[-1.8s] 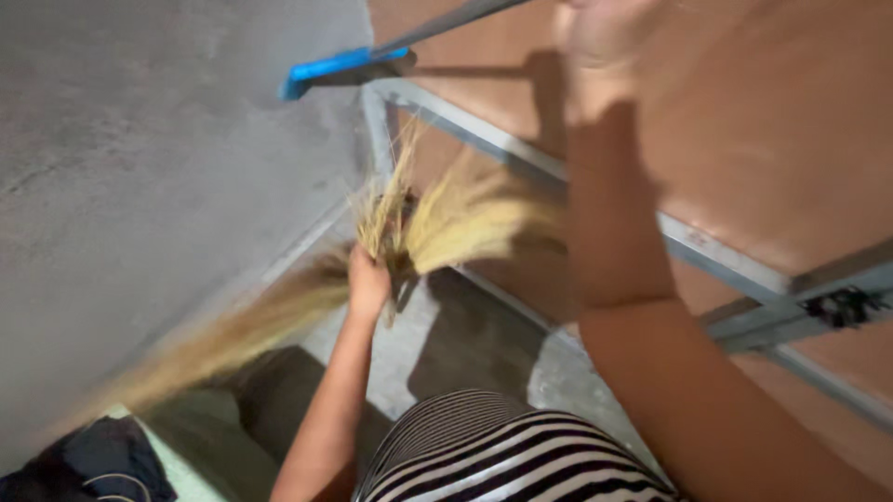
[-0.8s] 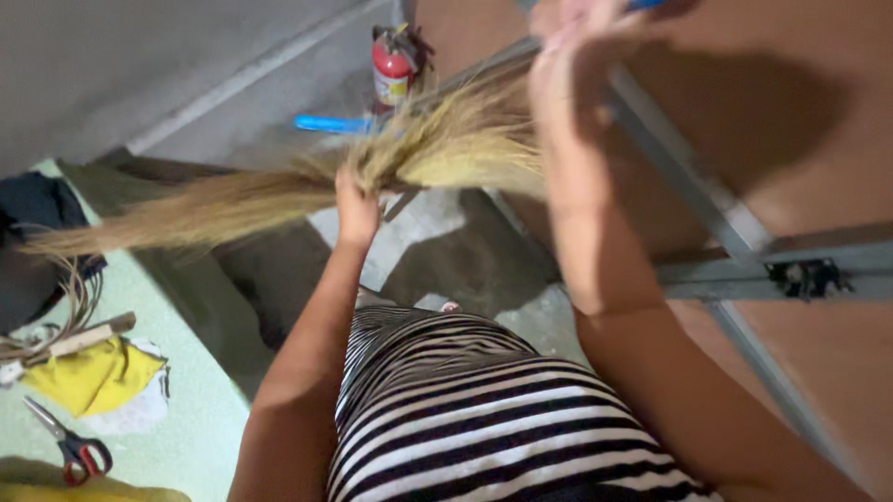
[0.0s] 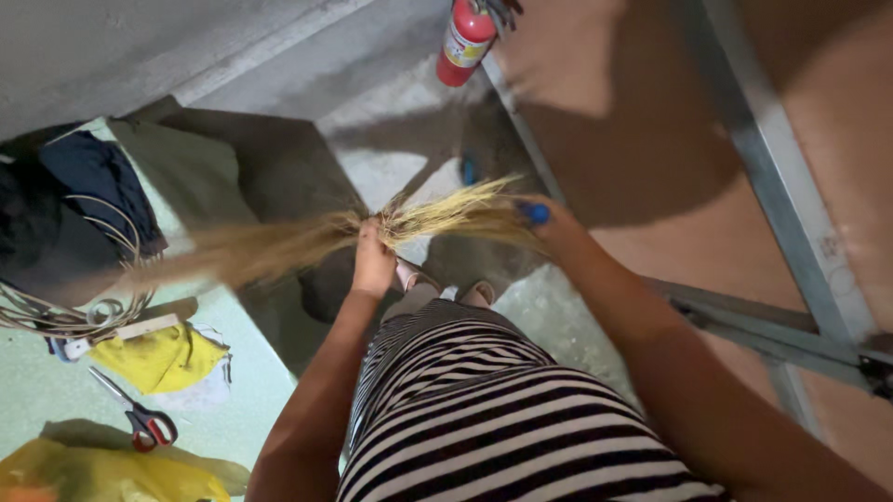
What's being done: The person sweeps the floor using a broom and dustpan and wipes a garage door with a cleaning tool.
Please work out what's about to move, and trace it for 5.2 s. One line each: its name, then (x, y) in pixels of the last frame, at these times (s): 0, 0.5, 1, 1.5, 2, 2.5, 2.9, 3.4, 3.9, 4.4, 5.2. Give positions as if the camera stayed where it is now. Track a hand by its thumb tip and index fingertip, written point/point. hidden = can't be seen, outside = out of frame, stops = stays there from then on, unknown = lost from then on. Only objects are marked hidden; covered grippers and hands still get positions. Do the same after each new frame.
fan-shaped straw broom head: (371, 227) (360, 223) (401, 252) (425, 286) (432, 312) (445, 320) (451, 336) (455, 344) (454, 325) (432, 276) (395, 164)
blue broom with metal pole: (500, 195) (474, 172) (480, 137) (456, 120) (399, 119) (414, 196) (375, 193) (405, 221) (456, 218) (442, 116) (481, 120)
left hand: (382, 246)/(379, 221) (380, 245)/(362, 219) (416, 264)/(408, 251) (438, 290)/(431, 285) (437, 328)/(442, 309) (458, 324)/(459, 312) (480, 335)/(469, 332) (469, 341)/(466, 335) (469, 319)/(457, 318) (460, 273)/(443, 267) (414, 169)/(402, 157)
right hand: (495, 210)/(491, 200) (497, 185)/(492, 196) (515, 160)/(505, 153) (494, 136)/(481, 127) (450, 128)/(434, 121) (457, 184)/(445, 180) (410, 192)/(403, 193) (440, 209)/(423, 206) (494, 205)/(488, 205) (489, 137)/(478, 134) (535, 130)/(523, 131)

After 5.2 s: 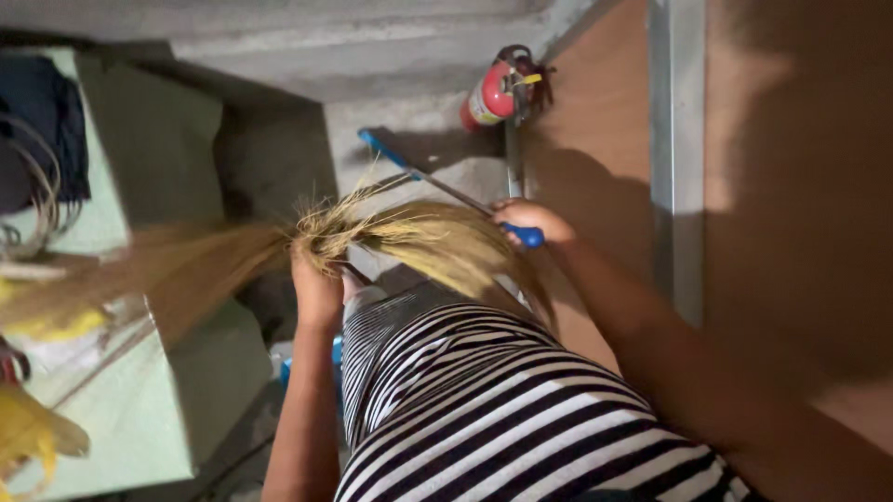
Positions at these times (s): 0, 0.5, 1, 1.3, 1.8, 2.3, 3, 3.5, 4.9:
fan-shaped straw broom head: (310, 237) (280, 164) (302, 55) (299, 52) (293, 58) (279, 55) (232, 44) (214, 9) (214, 9)
blue broom with metal pole: (452, 192) (416, 192) (401, 267) (381, 216) (311, 176) (300, 148) (299, 154) (364, 239) (423, 211)
left hand: (331, 245)/(326, 228) (274, 165)/(281, 155) (260, 33)/(257, 35) (264, 39)/(264, 43) (263, 33)/(258, 23) (229, 30)/(231, 26) (206, 35)/(159, 2) (328, 189)/(339, 175) (407, 177)/(414, 176)
right hand: (496, 225)/(488, 219) (441, 233)/(435, 237) (404, 278)/(402, 288) (394, 249)/(390, 253) (320, 199)/(317, 208) (302, 170)/(301, 178) (298, 177)/(296, 184) (359, 274)/(351, 278) (412, 243)/(405, 249)

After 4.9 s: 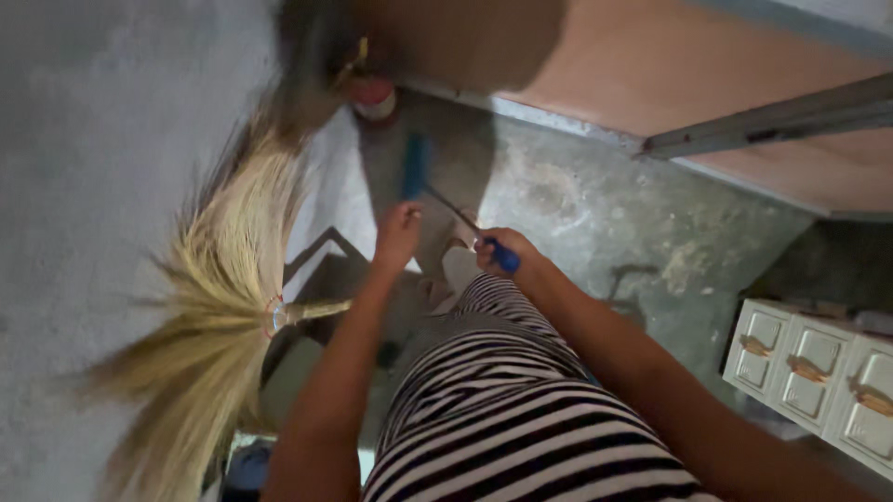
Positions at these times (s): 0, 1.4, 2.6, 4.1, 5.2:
blue broom with metal pole: (453, 211) (353, 83) (386, 86) (447, 131) (507, 159)
red fire extinguisher: (370, 89) (373, 85) (371, 90) (408, 164) (434, 194)
left hand: (416, 215)/(417, 208) (383, 67)/(383, 62) (370, 105)/(365, 76) (410, 183)/(414, 153) (420, 226)/(436, 213)
right hand: (479, 233)/(482, 242) (348, 112)/(355, 116) (374, 125)/(379, 123) (443, 190)/(446, 187) (516, 216)/(510, 205)

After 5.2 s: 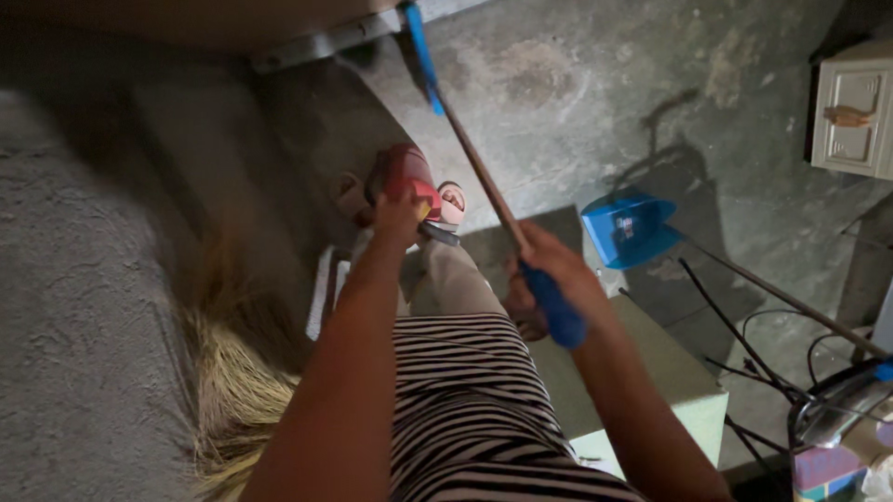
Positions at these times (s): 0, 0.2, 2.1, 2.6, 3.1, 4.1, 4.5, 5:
blue broom with metal pole: (479, 170) (501, 148) (392, 228) (324, 316) (408, 262) (357, 230) (351, 219) (356, 228)
left hand: (416, 230)/(424, 204) (415, 211)/(416, 187) (549, 182)/(551, 169) (464, 216)/(453, 195) (422, 239)/(390, 211) (353, 222)/(352, 210) (340, 226)/(323, 197) (342, 212)/(321, 190)
right hand: (530, 252)/(513, 223) (560, 219)/(545, 192) unknown

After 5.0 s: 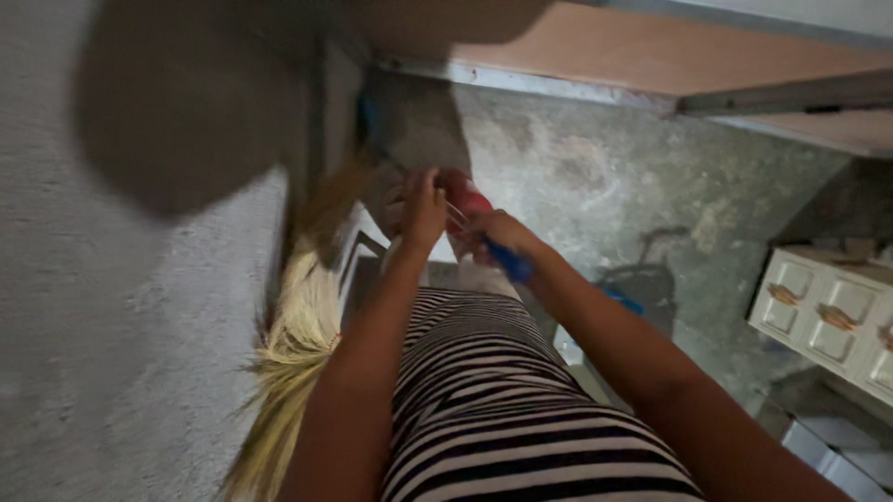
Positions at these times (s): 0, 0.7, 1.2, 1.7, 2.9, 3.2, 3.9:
blue broom with metal pole: (446, 205) (433, 180) (415, 210) (456, 189) (423, 193) (447, 187) (458, 221)
left hand: (441, 189)/(435, 167) (424, 187)/(421, 173) (413, 191)/(413, 178) (485, 215)/(487, 204) (431, 213)/(437, 193) (420, 216)/(419, 201) (442, 200)/(453, 195)
right hand: (470, 220)/(461, 226) (438, 206)/(434, 199) (435, 254)/(434, 252) (525, 276)/(509, 246) (444, 222)/(447, 226) (463, 201)/(457, 206) (515, 318)/(497, 289)

